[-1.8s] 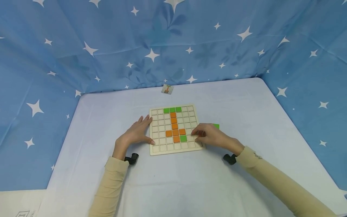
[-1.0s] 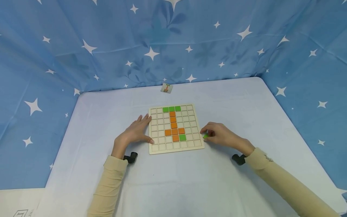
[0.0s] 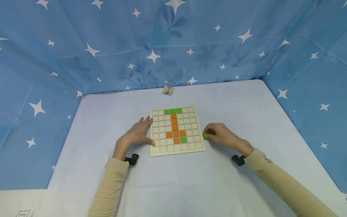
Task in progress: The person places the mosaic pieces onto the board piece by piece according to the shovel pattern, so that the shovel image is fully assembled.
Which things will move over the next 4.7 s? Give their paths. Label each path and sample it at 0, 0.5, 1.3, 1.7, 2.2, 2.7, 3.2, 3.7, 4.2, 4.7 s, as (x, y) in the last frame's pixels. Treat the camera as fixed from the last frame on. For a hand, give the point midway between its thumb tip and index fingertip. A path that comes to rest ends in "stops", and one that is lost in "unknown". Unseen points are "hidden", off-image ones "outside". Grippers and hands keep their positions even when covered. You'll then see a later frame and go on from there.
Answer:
green square tile: (205, 136) (205, 134) (198, 134) (194, 138) (188, 141) (182, 145) (179, 147) stops
right hand: (207, 137) (208, 132) (203, 135) (199, 139) (192, 143) (186, 146) (182, 148) stops

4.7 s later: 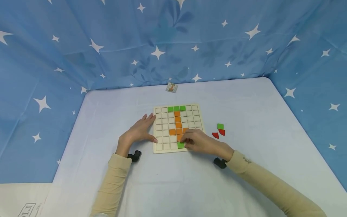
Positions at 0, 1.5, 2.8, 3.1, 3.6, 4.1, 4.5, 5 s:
green square tile: (221, 126) (221, 126) (219, 126) (215, 126) (209, 125) (200, 128) (195, 129) (189, 134)
right hand: (186, 145) (217, 128) (222, 126) (219, 124) (213, 126) (204, 129) (200, 131) (193, 135)

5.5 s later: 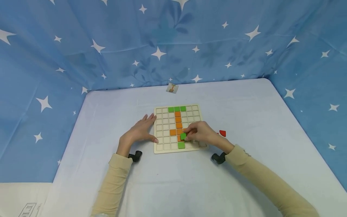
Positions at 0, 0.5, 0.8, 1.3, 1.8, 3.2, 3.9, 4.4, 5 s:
green square tile: (183, 136) (177, 137) (174, 138) stops
right hand: (187, 137) (180, 139) (177, 139) (176, 139) (176, 140) (205, 136) (216, 136) (218, 136) (215, 134)

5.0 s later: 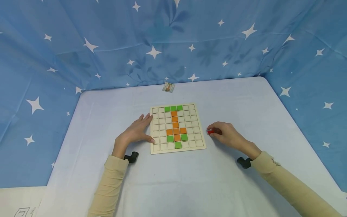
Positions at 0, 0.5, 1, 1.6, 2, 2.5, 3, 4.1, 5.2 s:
red quarter-circle tile: (210, 132) (205, 130) (196, 133) (185, 136) (180, 138) (175, 141) (172, 144) stops
right hand: (212, 133) (207, 132) (198, 132) (187, 134) (181, 136) (176, 141) (171, 143) (171, 147) (194, 141)

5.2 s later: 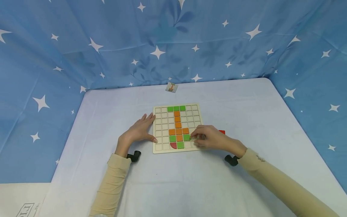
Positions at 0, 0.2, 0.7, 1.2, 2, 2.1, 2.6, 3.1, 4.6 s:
red quarter-circle tile: (222, 132) (222, 132) (222, 132) (222, 132) (222, 132) (221, 133) (217, 132) (211, 135) (190, 143)
right hand: (196, 141) (202, 138) (212, 138) (221, 136) (225, 135) (225, 136) (219, 134) (213, 134) (193, 142)

